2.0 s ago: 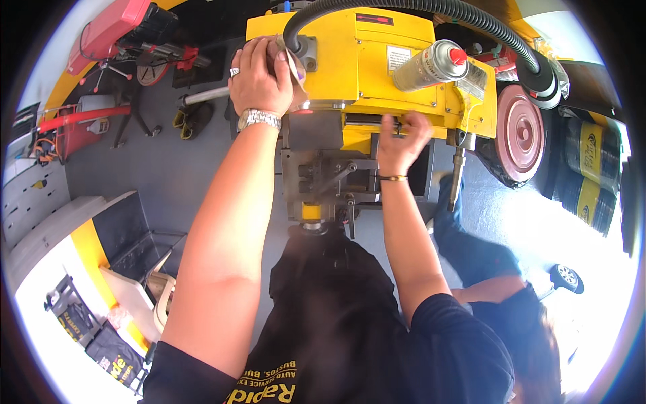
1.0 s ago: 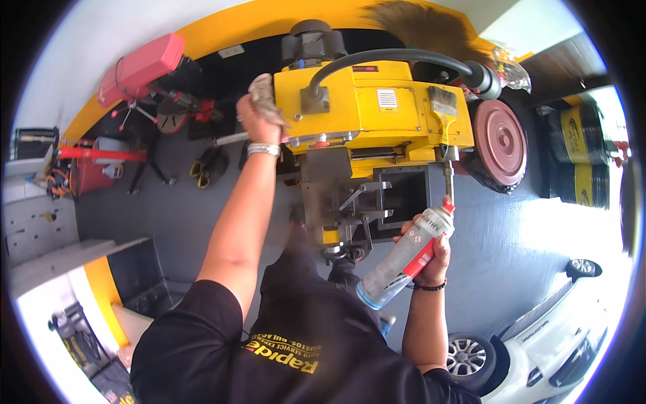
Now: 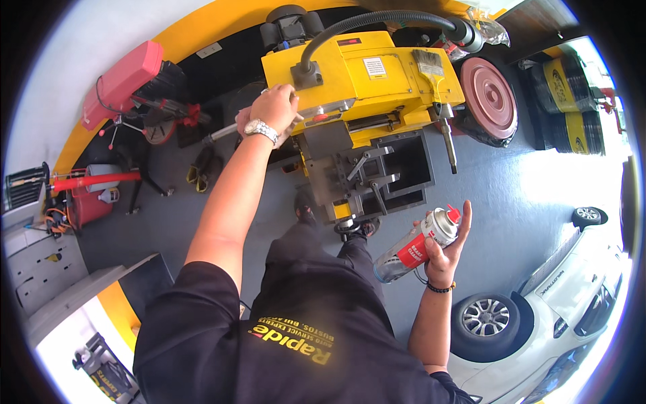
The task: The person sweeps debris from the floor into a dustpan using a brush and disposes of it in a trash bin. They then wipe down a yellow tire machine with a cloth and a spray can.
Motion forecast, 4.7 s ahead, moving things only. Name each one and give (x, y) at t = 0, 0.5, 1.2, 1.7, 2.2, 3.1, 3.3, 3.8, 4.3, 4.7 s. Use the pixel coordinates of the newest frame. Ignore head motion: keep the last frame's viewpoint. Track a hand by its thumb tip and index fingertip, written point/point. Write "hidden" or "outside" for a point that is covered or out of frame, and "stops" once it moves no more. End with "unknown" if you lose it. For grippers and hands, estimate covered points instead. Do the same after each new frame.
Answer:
aerosol spray can with red nozzle: (416, 246) (418, 259) (335, 166) (371, 157) (350, 209) (378, 237) (380, 235) (387, 228) (426, 266) (441, 269)
dirty pink cloth: (264, 119) (289, 187) (270, 237) (269, 199) (272, 84) (290, 107) (292, 112) (346, 96) (342, 93) (344, 89)
left hand: (298, 99)/(292, 92) (319, 183)/(317, 171) (261, 209)/(271, 220) (248, 182)/(270, 174) (260, 71)/(261, 57) (298, 115)/(296, 94) (301, 121)/(307, 103) (368, 109)/(356, 81) (366, 93)/(347, 69) (367, 88)/(350, 66)
right hand: (429, 240)/(464, 202) (418, 254)/(450, 225) (325, 141)/(346, 113) (363, 130)/(391, 104) (334, 201)/(356, 164) (364, 237)/(391, 201) (361, 239)/(389, 199) (370, 229)/(401, 187) (421, 264)/(453, 236) (436, 268)/(473, 241)

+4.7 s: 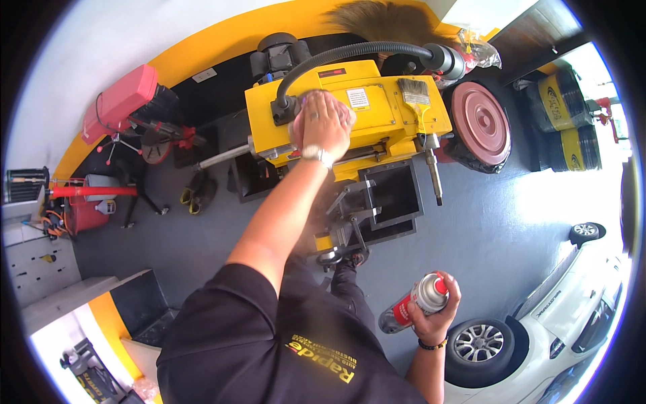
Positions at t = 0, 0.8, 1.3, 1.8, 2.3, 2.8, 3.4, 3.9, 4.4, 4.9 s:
aerosol spray can with red nozzle: (415, 303) (380, 312) (365, 313) (372, 316) (376, 329) (363, 312) (366, 293) (456, 298) (448, 274) (404, 289)
dirty pink cloth: (323, 119) (267, 137) (249, 112) (263, 117) (260, 128) (277, 140) (302, 113) stops
paintbrush with yellow handle: (416, 99) (416, 99) (416, 99) (416, 99) (416, 99) (416, 99) (416, 99) (404, 93) (297, 181) (259, 89)
left hand: (341, 119)/(325, 97) (270, 129)/(268, 108) (257, 107)/(254, 91) (265, 103)/(267, 87) (267, 134)/(270, 116) (298, 149)/(308, 135) (350, 136)/(343, 124) (413, 120)/(400, 119) (304, 223)/(295, 211) (264, 116)/(248, 114)
right hand: (406, 304)/(445, 276) (373, 311)/(398, 287) (357, 311)/(381, 284) (364, 315)/(393, 289) (367, 326)/(396, 305) (351, 311)/(374, 285) (353, 293)/(389, 260) (450, 297)/(478, 278) (444, 272)/(466, 246) (396, 288)/(421, 259)

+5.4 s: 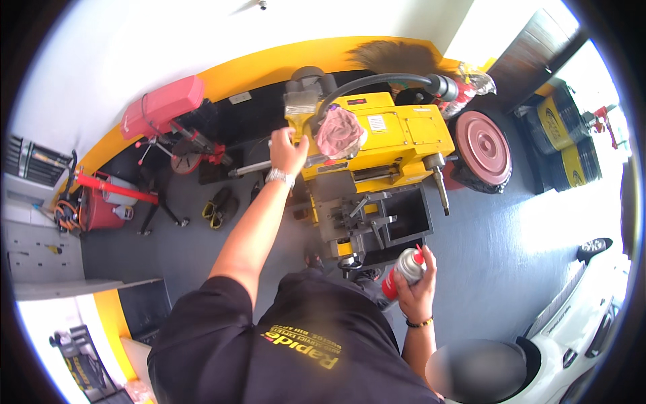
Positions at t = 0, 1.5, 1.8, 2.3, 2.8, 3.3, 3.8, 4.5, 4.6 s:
aerosol spray can with red nozzle: (404, 273) (367, 182) (381, 188) (376, 193) (430, 194) (426, 202) (355, 117) (350, 122) (350, 122)
dirty pink cloth: (340, 133) (458, 272) (454, 257) (457, 259) (454, 272) (455, 265) (440, 206) (410, 169) (389, 152)
paintbrush with yellow handle: (300, 111) (286, 110) stops
left hand: (303, 138)/(294, 132) (378, 176)/(384, 151) (390, 181)/(398, 156) (389, 180)/(393, 153) (442, 183)/(450, 155) (438, 196)/(448, 166) (367, 120)/(334, 95) (308, 137)/(283, 126) (285, 127)/(267, 125)
right hand: (396, 273)/(425, 248) (459, 274)/(459, 276) (455, 261)/(455, 263) (457, 264)/(457, 266) (457, 274)/(458, 275) (459, 265)/(460, 266) (451, 199)/(440, 189) (416, 178)/(415, 172) (395, 160)/(396, 152)

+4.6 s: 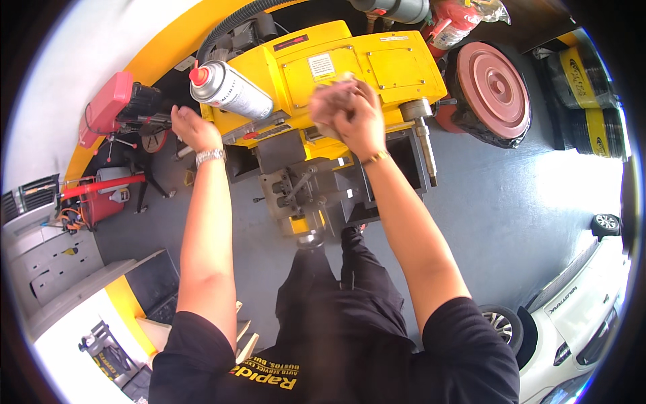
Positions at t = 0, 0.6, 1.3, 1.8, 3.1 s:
dirty pink cloth: (334, 104) (314, 54) (308, 45) (322, 70) (335, 69)
left hand: (186, 109)/(176, 107) (215, 102)/(190, 101) (209, 104)/(191, 102) stops
right hand: (343, 114)/(346, 101) (285, 67)/(280, 53) (282, 58)/(279, 45) (306, 88)/(303, 68) (316, 68)/(317, 56)

